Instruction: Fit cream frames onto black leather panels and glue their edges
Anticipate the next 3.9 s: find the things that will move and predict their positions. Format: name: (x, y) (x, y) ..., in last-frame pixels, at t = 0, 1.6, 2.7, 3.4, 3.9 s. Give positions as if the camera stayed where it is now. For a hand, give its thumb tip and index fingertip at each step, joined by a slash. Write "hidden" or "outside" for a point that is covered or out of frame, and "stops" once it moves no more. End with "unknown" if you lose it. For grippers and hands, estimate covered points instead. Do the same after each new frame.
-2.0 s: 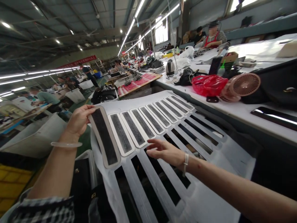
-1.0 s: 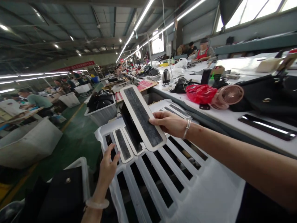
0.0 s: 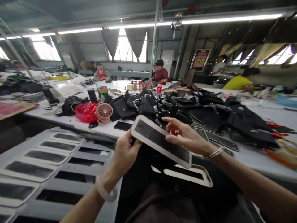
black leather bag with cream-framed base: (160, 142) (176, 171) (179, 172) (181, 169) (182, 170)
left hand: (142, 135)/(143, 132) (152, 164)/(158, 166) (152, 164)/(160, 165) (152, 163)/(160, 164) (149, 162)/(158, 166)
right hand: (164, 137)/(162, 121) (182, 173)/(174, 153) (176, 173)/(170, 161) (166, 167)/(156, 160) (166, 166)/(157, 159)

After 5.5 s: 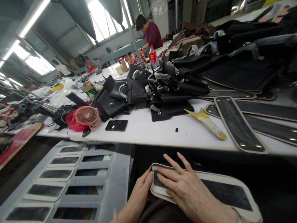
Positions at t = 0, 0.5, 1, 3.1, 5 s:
black leather bag with cream-framed base: (202, 189) (197, 187) (203, 192) (193, 190) (229, 173)
left hand: (155, 173)/(156, 166) (155, 170)/(157, 164) (183, 193)/(188, 171) (237, 183)/(251, 187) unknown
right hand: (171, 186)/(154, 178) (169, 186)/(155, 178) (254, 174)/(234, 173) (252, 194)/(224, 182) (220, 179)/(236, 192)

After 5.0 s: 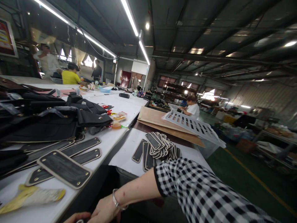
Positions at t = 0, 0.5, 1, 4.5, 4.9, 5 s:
black leather bag with cream-framed base: (81, 221) outside outside outside outside outside

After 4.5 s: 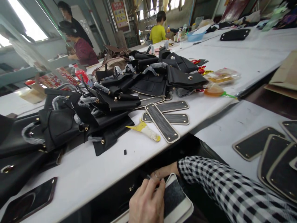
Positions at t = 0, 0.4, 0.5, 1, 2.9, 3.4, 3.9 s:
black leather bag with cream-framed base: (160, 206) (149, 215) (151, 214) (150, 221) outside outside (148, 221)
left hand: (157, 193)/(165, 180) (158, 197)/(165, 181) (159, 197)/(166, 182) (156, 197)/(162, 198) unknown

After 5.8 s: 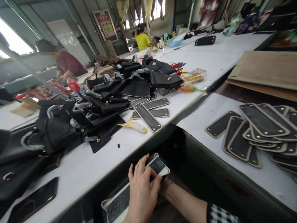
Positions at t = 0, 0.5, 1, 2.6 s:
left hand: (156, 177)/(157, 180) (155, 178)/(156, 179) (156, 177)/(157, 178) (132, 209)/(137, 210)

